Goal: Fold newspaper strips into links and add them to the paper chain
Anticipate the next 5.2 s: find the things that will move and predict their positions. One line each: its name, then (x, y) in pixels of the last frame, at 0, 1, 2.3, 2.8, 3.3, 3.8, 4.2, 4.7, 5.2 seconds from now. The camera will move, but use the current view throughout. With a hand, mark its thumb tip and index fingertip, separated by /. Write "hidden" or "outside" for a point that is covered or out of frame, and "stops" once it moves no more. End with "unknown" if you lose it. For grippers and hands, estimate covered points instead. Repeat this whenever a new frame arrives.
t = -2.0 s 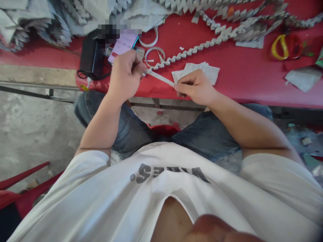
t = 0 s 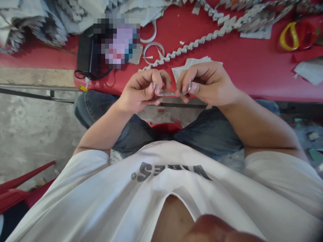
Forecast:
folded newspaper strip: (168, 94) (170, 100) (167, 96) (168, 91) (168, 92) (163, 78) (163, 78) (165, 81) (168, 84)
left hand: (159, 81)/(154, 94) (167, 97)/(165, 99) (170, 97)/(166, 92) (168, 93)/(164, 94) (167, 97)/(165, 96) (167, 74)/(156, 84) (168, 74)/(159, 84) (168, 86)/(169, 81) (168, 82)/(165, 88)
right hand: (186, 88)/(184, 91) (171, 102)/(176, 103) (167, 97)/(171, 100) (169, 93)/(171, 94) (168, 93)/(172, 92) (161, 92)/(167, 92) (161, 88)/(172, 94) (168, 88)/(176, 92) (171, 89)/(175, 94)

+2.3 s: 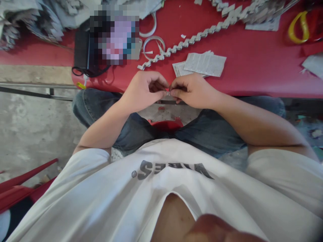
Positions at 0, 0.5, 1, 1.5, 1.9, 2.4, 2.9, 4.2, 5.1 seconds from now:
folded newspaper strip: (168, 93) (168, 88) (168, 89) (163, 74) (163, 74) (165, 77) (169, 80) (171, 83) (176, 82)
left hand: (170, 94)/(166, 89) (169, 90)/(164, 91) (167, 94)/(166, 93) (168, 69)/(156, 81) (168, 69)/(159, 80) (169, 83)/(169, 77) (169, 78)/(165, 84) (173, 85)/(172, 85) (176, 86)/(165, 86)
right hand: (168, 95)/(172, 97) (170, 90)/(171, 91) (168, 90)/(173, 88) (161, 89)/(168, 89) (162, 85)/(173, 91) (169, 85)/(177, 89) (172, 85)/(176, 90) (176, 86)/(173, 88) (175, 84)/(174, 84)

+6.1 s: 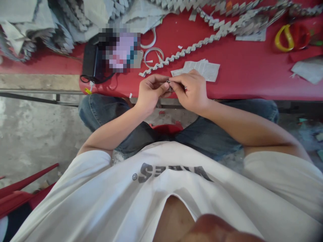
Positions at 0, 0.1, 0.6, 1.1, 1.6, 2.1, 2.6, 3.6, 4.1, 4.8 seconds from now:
folded newspaper strip: (168, 81) (167, 80) (168, 81) (168, 81) (171, 83) (171, 84) (171, 89) (170, 85) (174, 79) (170, 88)
zigzag newspaper chain: (190, 49) (190, 49) (190, 49) (190, 49) (190, 49) (190, 49) (190, 49) (190, 49) (197, 45) (202, 54)
left hand: (169, 81)/(167, 79) (166, 77)/(165, 77) (165, 75)/(162, 77) (166, 80)/(163, 80) (169, 84)/(169, 86) (167, 85)/(171, 86) (172, 88)/(171, 94) (149, 78)/(145, 68) (151, 75)/(146, 74) (170, 86)/(166, 88)
right hand: (171, 83)/(167, 81) (173, 83)/(165, 79) (172, 85)/(166, 81) (172, 83)/(169, 82) (178, 80)/(174, 83) (176, 83)/(173, 85) (171, 89)/(175, 91) (172, 84)/(174, 85) (174, 81)/(176, 80) (168, 85)/(171, 82)

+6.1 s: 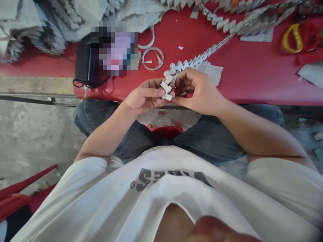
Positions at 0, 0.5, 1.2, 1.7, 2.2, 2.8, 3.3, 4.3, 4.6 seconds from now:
folded newspaper strip: (177, 95) (175, 91) (181, 93) (176, 100) (178, 92) (172, 91) (172, 87) (173, 89) (172, 90)
zigzag newspaper chain: (194, 61) (190, 55) (187, 55) (183, 55) (184, 48) (181, 47) (178, 48) (180, 54) (181, 55)
left hand: (166, 91)/(169, 87) (163, 76)/(165, 75) (167, 79)/(168, 81) (170, 90)/(168, 84) (170, 82)/(166, 76) (165, 93)/(164, 80) (167, 86)/(165, 79) (168, 88)/(165, 86) (169, 90)/(165, 86)
right hand: (167, 105)/(176, 90) (170, 99)/(179, 85) (174, 103)/(185, 89) (172, 99)/(173, 98) (171, 95)/(171, 92) (167, 94)/(175, 90) (168, 84)/(176, 94) (171, 86)/(178, 93) (167, 83)/(178, 93)

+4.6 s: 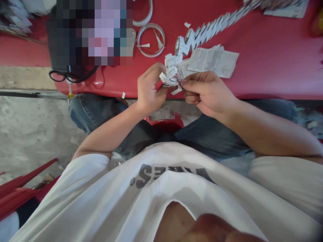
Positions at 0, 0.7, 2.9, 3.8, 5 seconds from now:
folded newspaper strip: (178, 87) (179, 85) (178, 83) (189, 85) (181, 81)
zigzag newspaper chain: (193, 37) (195, 36) (196, 35) (204, 44) (200, 46)
left hand: (172, 84)/(168, 79) (173, 80)/(170, 77) (169, 76)/(168, 72) (170, 91)/(169, 81) (170, 94)/(169, 79)
right hand: (173, 79)/(185, 90) (175, 77)/(189, 90) (168, 97)/(181, 99) (198, 49)/(191, 78) (180, 79)/(185, 83)

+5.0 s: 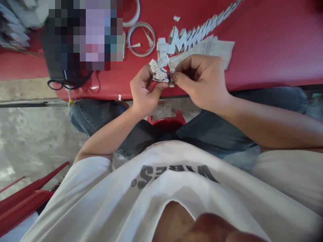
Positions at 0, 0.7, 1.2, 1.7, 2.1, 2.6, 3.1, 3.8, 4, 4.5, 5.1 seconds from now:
folded newspaper strip: (172, 77) (172, 81) (171, 82) (172, 81) (171, 82) (169, 81) (171, 83) (171, 85) (171, 83) (172, 79) (174, 84)
zigzag newspaper chain: (187, 39) (185, 41) (182, 40) (180, 42) (179, 39) (177, 36) (180, 39) (182, 40) (181, 39) (182, 41) (184, 43)
left hand: (161, 92)/(161, 77) (163, 98)/(163, 78) (164, 98)/(160, 76) (167, 95)/(164, 78) (166, 86)/(161, 78) (164, 85)/(157, 74) (165, 89)/(160, 78) (163, 102)/(161, 78) (161, 99)/(160, 77) (166, 92)/(163, 77) (168, 87)/(165, 78)
right hand: (171, 76)/(176, 80) (167, 75)/(181, 80) (169, 77)/(178, 81) (167, 79)/(176, 82) (167, 79)/(179, 84) (170, 83)/(175, 87) (171, 80)/(176, 86) (174, 84)/(179, 92) (173, 84)/(179, 91) (171, 83)/(174, 77) (174, 80)/(172, 81)

